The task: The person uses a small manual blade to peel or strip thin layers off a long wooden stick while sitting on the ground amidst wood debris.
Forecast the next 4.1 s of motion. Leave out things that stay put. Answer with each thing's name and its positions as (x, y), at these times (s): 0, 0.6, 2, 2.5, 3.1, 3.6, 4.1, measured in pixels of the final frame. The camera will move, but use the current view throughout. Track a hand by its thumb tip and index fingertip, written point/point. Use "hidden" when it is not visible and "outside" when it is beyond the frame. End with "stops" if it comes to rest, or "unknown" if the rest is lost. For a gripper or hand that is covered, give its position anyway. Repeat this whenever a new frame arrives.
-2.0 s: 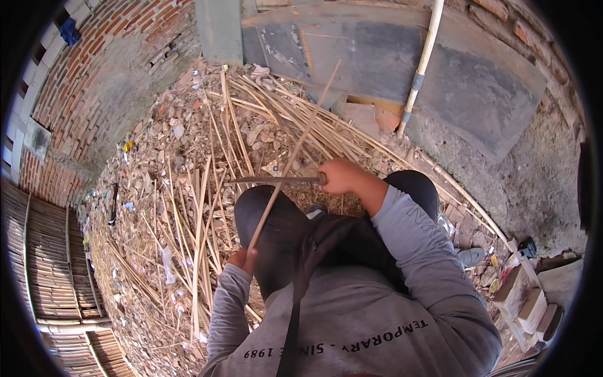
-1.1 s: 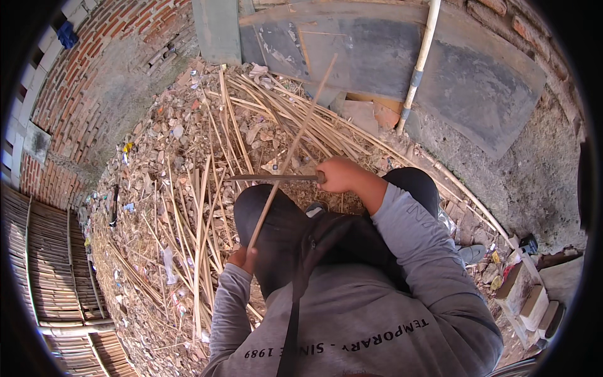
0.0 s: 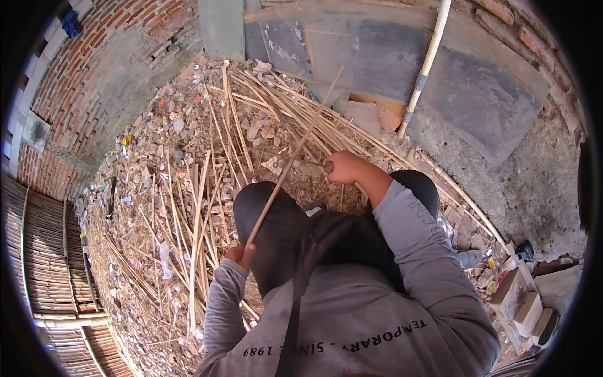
long knife with a dark blade: (294, 160) (291, 157) (283, 175) (280, 177) (290, 160) (285, 165) (286, 165)

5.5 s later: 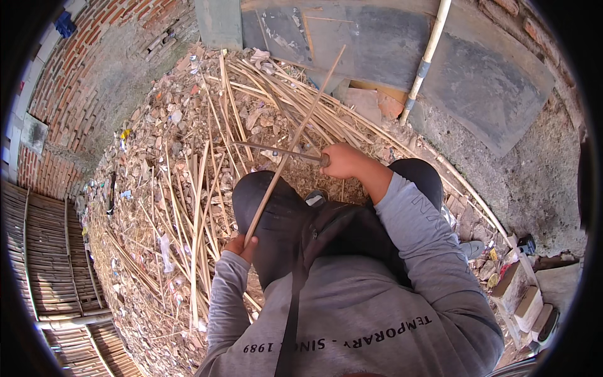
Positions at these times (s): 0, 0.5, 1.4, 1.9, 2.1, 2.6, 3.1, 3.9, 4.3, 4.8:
long knife with a dark blade: (284, 152) (284, 151) (284, 179) (287, 152) (280, 163) (279, 171) (279, 167) (293, 127) (279, 160) (278, 169)
right hand: (322, 171)/(328, 163) (321, 173)/(326, 163) (333, 176)/(330, 168) (331, 169)/(328, 161) (325, 174)/(327, 164) (325, 175)/(327, 166) (328, 169)/(329, 162) (328, 153)/(332, 145) (326, 167)/(323, 157) (321, 175)/(322, 164)

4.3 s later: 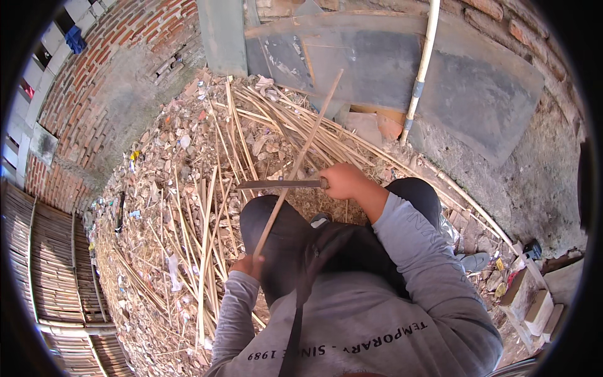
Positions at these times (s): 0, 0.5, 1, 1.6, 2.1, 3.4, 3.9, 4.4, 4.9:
long knife with a dark blade: (285, 184) (284, 192) (291, 173) (284, 188) (288, 187) (292, 171) (293, 169) (292, 172) (286, 185)

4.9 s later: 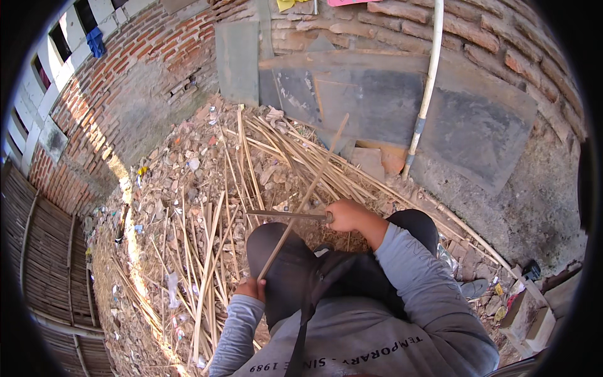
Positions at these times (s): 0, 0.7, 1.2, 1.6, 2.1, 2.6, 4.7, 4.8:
long knife with a dark blade: (292, 215) (290, 212) (287, 223) (295, 204) (299, 199) (306, 189) (289, 226) (293, 219)
long thin bamboo strip: (299, 211) (298, 213) (295, 224) (294, 223) (294, 220) (296, 217) (302, 214) (303, 213)
left hand: (263, 279)/(255, 285) (261, 285)/(254, 289) (248, 296)/(242, 300) (246, 297)/(239, 301) (247, 296)/(240, 301) (253, 290)/(245, 293) (262, 280)/(255, 287) (262, 280)/(256, 287)
right hand: (331, 226)/(330, 218) (333, 223)/(331, 218) (332, 225)/(332, 218) (334, 219)/(334, 211) (334, 219)/(337, 211) (340, 214)/(339, 206) (331, 229)/(330, 221) (331, 226)/(332, 217)

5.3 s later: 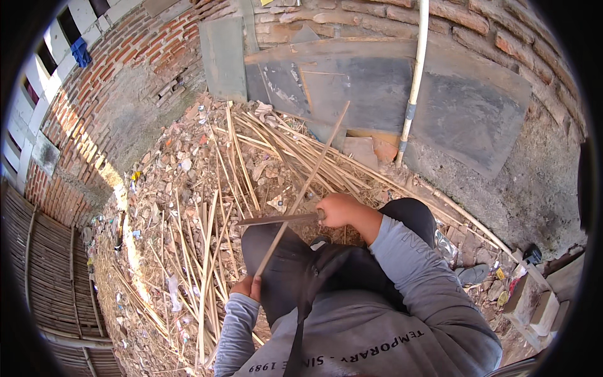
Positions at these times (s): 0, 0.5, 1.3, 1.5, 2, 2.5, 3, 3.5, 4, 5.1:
long knife with a dark blade: (284, 219) (280, 224) (294, 186) (283, 220) (283, 219) (282, 223) (284, 218) (289, 200) (293, 188) (294, 192)
long thin bamboo strip: (294, 207) (294, 207) (294, 205) (295, 208) (294, 208) (293, 209) (294, 207) (293, 205) (293, 206) (295, 220)
left hand: (258, 277)/(254, 284) (258, 277)/(255, 283) (259, 276)/(256, 281) (259, 276)/(255, 282) (259, 276)/(255, 281) (258, 276)/(254, 282) (259, 276)/(255, 281) (259, 276)/(254, 281) (259, 277)/(254, 282) (249, 296)/(243, 305)
right hand: (323, 223)/(324, 215) (321, 226)/(321, 217) (327, 207)/(329, 199) (324, 221)/(324, 211) (325, 222)/(324, 213) (325, 224)/(324, 217) (324, 224)/(324, 215) (325, 217)/(327, 209) (328, 208)/(331, 200) (331, 208)/(333, 201)

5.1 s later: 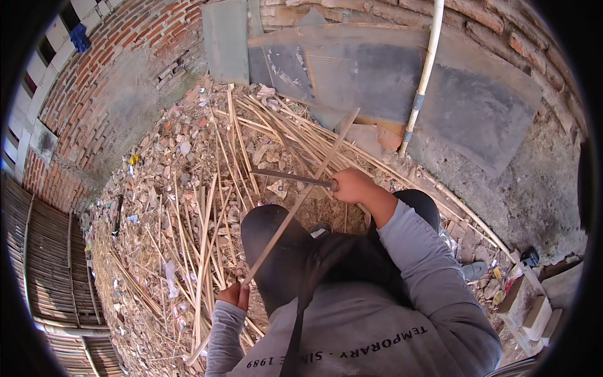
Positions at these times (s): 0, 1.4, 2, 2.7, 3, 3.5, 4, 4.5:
long knife with a dark blade: (296, 177) (331, 146) (433, 166) (408, 180) (399, 185) (385, 192) (412, 193) (403, 207)
long thin bamboo strip: (296, 206) (220, 269) (221, 260) hidden hidden hidden hidden hidden
left hand: (247, 284)/(241, 294) (231, 322)/(233, 329) (238, 297)/(226, 296) (259, 298)/(267, 303) (246, 304)/(252, 308) (230, 316)/(234, 322) (227, 312)/(229, 318) (235, 303)/(237, 307)
right hand: (333, 195)/(336, 188) (354, 167)/(360, 157) (431, 202)/(439, 202) (433, 256)/(435, 257) (416, 237)/(420, 234) (400, 212)/(403, 208) (421, 213)/(424, 209) (422, 226)/(425, 224)

